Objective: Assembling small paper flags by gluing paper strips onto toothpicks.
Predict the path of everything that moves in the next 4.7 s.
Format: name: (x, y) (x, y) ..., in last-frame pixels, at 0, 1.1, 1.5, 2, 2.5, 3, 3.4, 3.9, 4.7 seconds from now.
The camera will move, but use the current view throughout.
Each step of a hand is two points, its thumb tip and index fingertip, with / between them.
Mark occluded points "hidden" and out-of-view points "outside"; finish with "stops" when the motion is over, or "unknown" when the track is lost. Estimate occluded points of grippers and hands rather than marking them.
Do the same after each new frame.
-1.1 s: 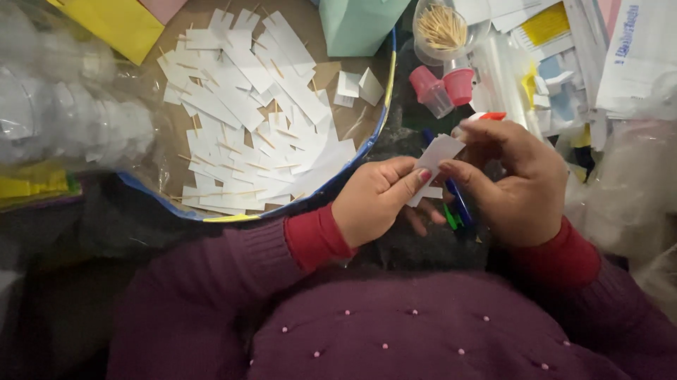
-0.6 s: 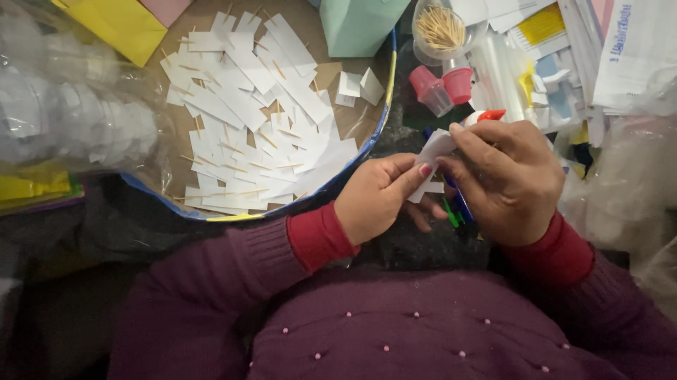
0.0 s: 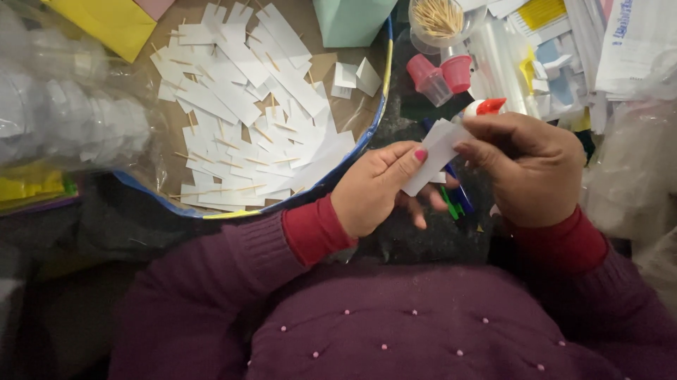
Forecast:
left hand: (418, 152)/(444, 156) (416, 151)/(442, 159) (418, 155)/(444, 158) (418, 157)/(442, 143) (425, 168)/(436, 141) (427, 172)/(435, 144) (428, 173)/(437, 144) (432, 179)/(442, 155) (430, 178)/(438, 154)
right hand: (459, 149)/(468, 130) (446, 161)/(470, 128) (444, 165)/(468, 131) (470, 159)/(479, 157) (469, 162)/(476, 156) (452, 155)/(465, 123) (450, 156)/(472, 145) (459, 150)/(466, 152) (466, 152)/(467, 138)

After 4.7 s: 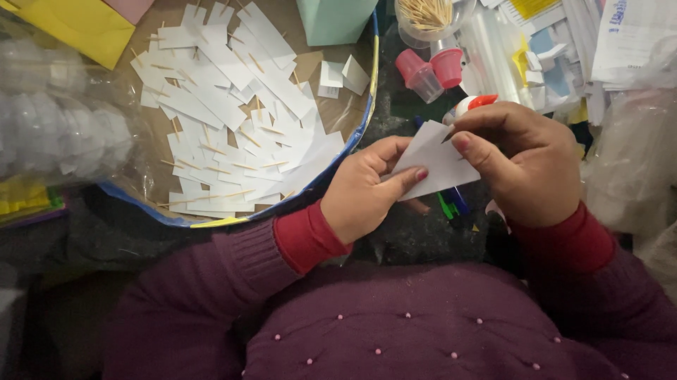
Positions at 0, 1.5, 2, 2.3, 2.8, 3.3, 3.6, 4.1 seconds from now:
bunch of white paper strips: (433, 163) (433, 176) (430, 168) (423, 161) (416, 155) stops
left hand: (423, 175)/(430, 150) (426, 184)/(439, 172) (425, 180)/(437, 162) (419, 175)/(432, 149) (415, 168)/(424, 140) stops
right hand: (457, 148)/(457, 133) (445, 155)/(447, 146) (458, 141)/(455, 135) (480, 131)/(481, 123) (457, 158)/(466, 127) (451, 157)/(472, 124) (450, 153)/(477, 114) (445, 160)/(455, 134)

